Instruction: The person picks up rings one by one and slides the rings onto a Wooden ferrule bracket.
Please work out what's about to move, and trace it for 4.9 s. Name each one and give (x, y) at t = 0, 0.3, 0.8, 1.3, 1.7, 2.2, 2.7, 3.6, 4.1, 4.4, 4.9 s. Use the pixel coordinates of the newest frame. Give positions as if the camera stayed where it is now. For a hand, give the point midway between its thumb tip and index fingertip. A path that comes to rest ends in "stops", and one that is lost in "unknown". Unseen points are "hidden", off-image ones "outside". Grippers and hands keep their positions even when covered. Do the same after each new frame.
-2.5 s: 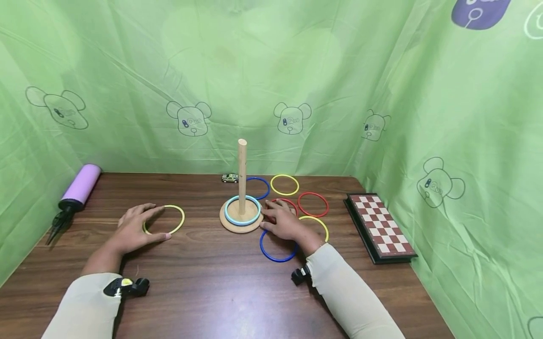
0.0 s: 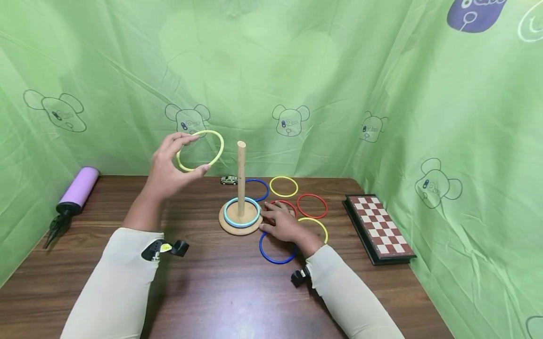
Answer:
pale yellow-green ring: (200, 152) (212, 144) (227, 149) (235, 168) (238, 180) (240, 198) (242, 206) stops
left hand: (200, 153) (212, 145) (225, 150) (232, 169) (236, 182) (238, 199) (239, 207) (240, 212) (240, 213) (234, 212) (226, 218)

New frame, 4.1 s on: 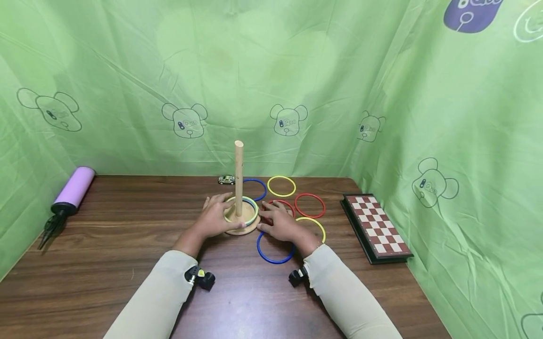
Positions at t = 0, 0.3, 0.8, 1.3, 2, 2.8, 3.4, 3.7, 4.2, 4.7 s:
left hand: (238, 213) (231, 212) (223, 218) stops
right hand: (255, 219) (255, 219) (255, 218) (262, 205) (280, 187) (284, 187) (281, 189) (280, 190) (282, 194) (281, 183)

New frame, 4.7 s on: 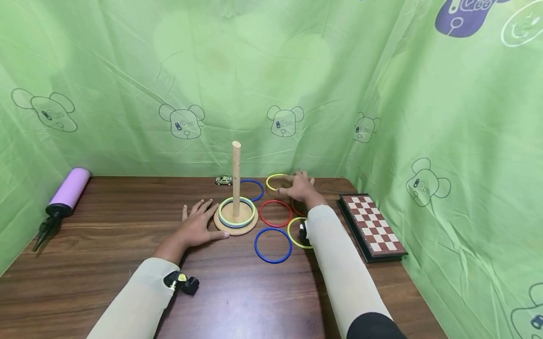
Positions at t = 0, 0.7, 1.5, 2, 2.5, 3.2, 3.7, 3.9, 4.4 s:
yellow ring: (281, 183) (277, 178) (266, 169) (265, 150) (249, 148) (242, 177) (239, 195) (239, 201) (238, 206)
right hand: (279, 184) (274, 179) (264, 170) (264, 151) (248, 150) (244, 181) (241, 203) (240, 210) (240, 215)

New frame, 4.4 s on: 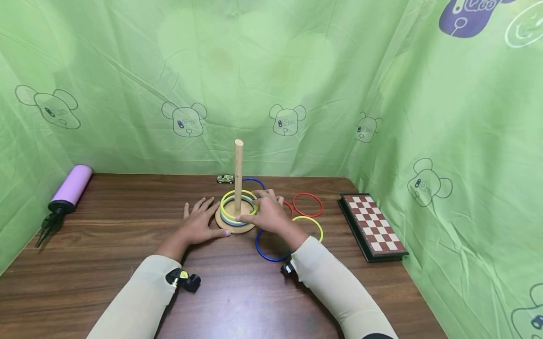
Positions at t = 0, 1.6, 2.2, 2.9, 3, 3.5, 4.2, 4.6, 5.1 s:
right hand: (242, 213) (240, 216) (238, 214) (248, 213) (251, 213) (272, 211) (296, 224) (302, 228) (304, 231)

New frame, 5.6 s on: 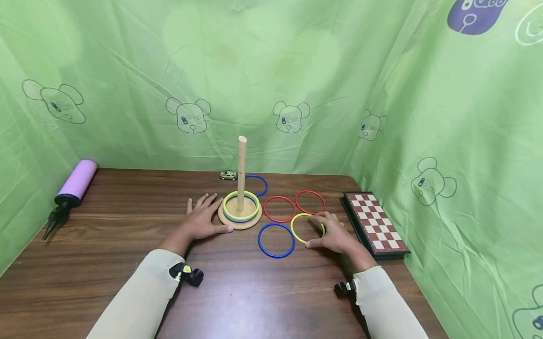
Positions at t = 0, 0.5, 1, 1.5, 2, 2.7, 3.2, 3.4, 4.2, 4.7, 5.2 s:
yellow ring: (307, 229) (308, 229) (308, 228) (310, 223) (307, 217) (298, 201) (291, 186) (289, 180) (279, 157) (263, 143) (251, 153)
right hand: (306, 232) (306, 233) (306, 232) (307, 226) (303, 220) (294, 203) (286, 187) (283, 181) (273, 157) (258, 143) (248, 152)

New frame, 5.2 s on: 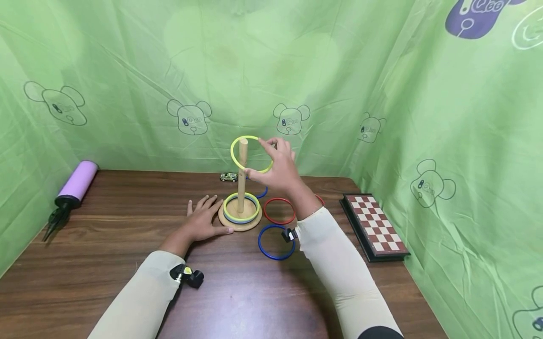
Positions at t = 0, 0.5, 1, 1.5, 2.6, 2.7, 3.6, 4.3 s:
yellow ring: (252, 154) (248, 177) (247, 194) (243, 200) (241, 205) stops
right hand: (249, 154) (247, 176) (244, 196) (240, 203) (238, 209) (238, 209) (237, 209) (251, 204)

